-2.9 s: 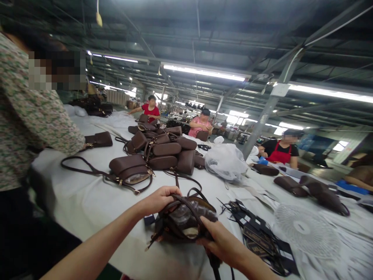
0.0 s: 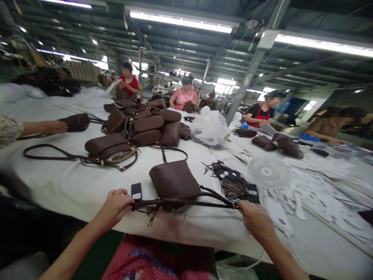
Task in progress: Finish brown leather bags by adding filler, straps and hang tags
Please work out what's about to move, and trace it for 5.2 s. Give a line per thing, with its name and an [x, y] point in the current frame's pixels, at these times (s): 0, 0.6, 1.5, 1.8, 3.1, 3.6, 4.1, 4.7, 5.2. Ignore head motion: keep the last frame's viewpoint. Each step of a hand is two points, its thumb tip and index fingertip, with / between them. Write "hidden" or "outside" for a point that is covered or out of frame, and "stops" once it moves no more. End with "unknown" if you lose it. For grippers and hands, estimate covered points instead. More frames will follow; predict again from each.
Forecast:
brown leather bag with strap and hang tag: [174, 182] [175, 180] [177, 184] [176, 184] [176, 181] [177, 178] [184, 188] [179, 189] [177, 195]
left hand: [133, 206]/[134, 208] [156, 202]/[154, 209] [171, 217]/[170, 215] [171, 219]/[174, 223] [188, 209]/[191, 210] [185, 207]/[191, 204] [170, 201]/[174, 197] [165, 202]/[173, 195] [188, 220]/[195, 199]
right hand: [244, 209]/[242, 212] [237, 217]/[234, 220] [206, 213]/[207, 212] [205, 209]/[204, 209] [207, 216]/[207, 222] [189, 192]/[190, 193] [214, 178]/[213, 177] [236, 193]/[238, 196] [189, 196]/[195, 206]

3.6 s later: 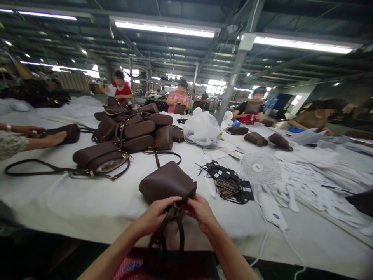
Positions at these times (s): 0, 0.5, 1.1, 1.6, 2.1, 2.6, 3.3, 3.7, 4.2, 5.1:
brown leather bag with strap and hang tag: [168, 184] [175, 193] [171, 195] [167, 201] [167, 181] [165, 180] [166, 178] [167, 175] stops
left hand: [176, 213]/[183, 209] [159, 208]/[165, 203] [154, 210]/[163, 202] [179, 226]/[186, 203] [156, 197]/[172, 198] [172, 210]/[176, 210] [164, 202]/[173, 204] [162, 197]/[171, 199] [171, 199]/[180, 198] [199, 226]/[201, 226]
right hand: [181, 197]/[183, 197] [205, 180]/[205, 179] [228, 193]/[231, 196] [179, 201]/[186, 211] [185, 214]/[187, 221] [184, 214]/[182, 212] [202, 215]/[205, 222] [237, 227]/[239, 232] [222, 226]/[219, 223] [211, 231]/[213, 232]

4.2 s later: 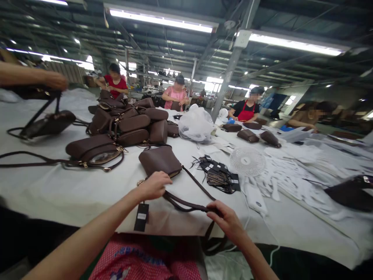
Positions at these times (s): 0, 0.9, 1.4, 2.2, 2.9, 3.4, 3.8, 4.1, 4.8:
left hand: [163, 189]/[172, 188] [187, 212]/[189, 212] [193, 213]/[191, 214] [184, 200]/[185, 201] [178, 192]/[179, 194] [180, 187]/[180, 190] [180, 187]/[182, 184] [174, 176]/[172, 179] [188, 198]/[189, 195]
right hand: [208, 212]/[207, 210] [198, 216]/[199, 217] [192, 212]/[192, 213] [210, 197]/[201, 196] [209, 186]/[199, 183] [181, 186]/[182, 193] [175, 185]/[176, 191] [170, 188]/[174, 197] [202, 216]/[200, 206]

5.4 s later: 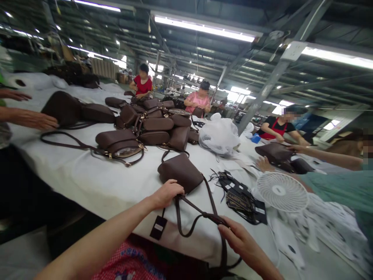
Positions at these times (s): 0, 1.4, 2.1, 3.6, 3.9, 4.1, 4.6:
brown leather bag with strap and hang tag: [181, 173] [177, 174] [175, 179] [179, 185] [178, 183] [176, 187] [175, 187]
left hand: [171, 198]/[184, 198] [181, 214]/[179, 215] [157, 198]/[155, 200] [183, 126]/[185, 133] [158, 115]/[162, 122] [186, 124]/[186, 135] [176, 137]/[167, 140]
right hand: [217, 224]/[212, 223] [234, 242]/[227, 240] [197, 196]/[199, 197] [207, 173]/[202, 173] unknown

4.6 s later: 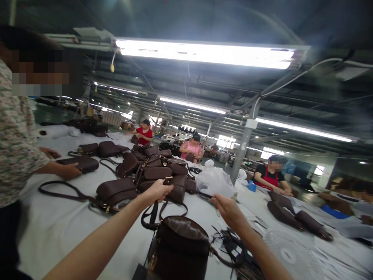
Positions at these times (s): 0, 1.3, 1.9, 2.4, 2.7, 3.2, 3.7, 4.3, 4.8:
brown leather bag with strap and hang tag: [180, 249] [184, 249] [186, 244] [189, 243] [188, 241] [189, 248] [181, 242] [181, 248] [181, 249]
white paper wrapping strip: hidden hidden hidden [228, 255] outside [223, 273] [217, 225] [199, 233] [198, 227]
left hand: [179, 190]/[171, 192] [195, 203]/[188, 206] [193, 193]/[185, 196] [195, 198]/[184, 202] [191, 196]/[180, 199] [194, 198]/[184, 200] [193, 197]/[188, 199] [194, 219]/[198, 194] [194, 199]/[192, 207]
right hand: [209, 199]/[208, 205] [202, 197]/[201, 191] [240, 255]/[242, 265] [222, 255]/[218, 259] outside [216, 275]/outside [211, 226]/[210, 229] [199, 199]/[197, 207] [191, 204]/[193, 207]

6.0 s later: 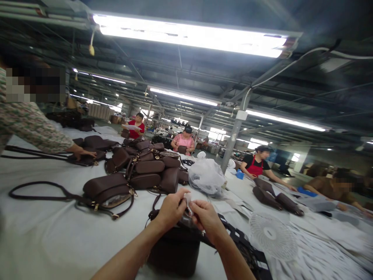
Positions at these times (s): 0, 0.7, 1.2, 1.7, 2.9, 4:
brown leather bag with strap and hang tag: [175, 245] [176, 246] [177, 243] [174, 241] [171, 239] [185, 235]
white paper wrapping strip: [188, 204] [192, 203] [193, 191] [184, 183] [180, 173] [204, 190]
left hand: [186, 200]/[191, 195] [187, 203]/[190, 202] [186, 200]/[189, 203] [182, 194]/[183, 188] [165, 190]/[168, 188] [183, 218]/[185, 216]
right hand: [188, 201]/[190, 213] [191, 195]/[188, 196] [193, 181]/[194, 185] [186, 198]/[188, 194] [177, 175]/[178, 179] [201, 195]/[205, 202]

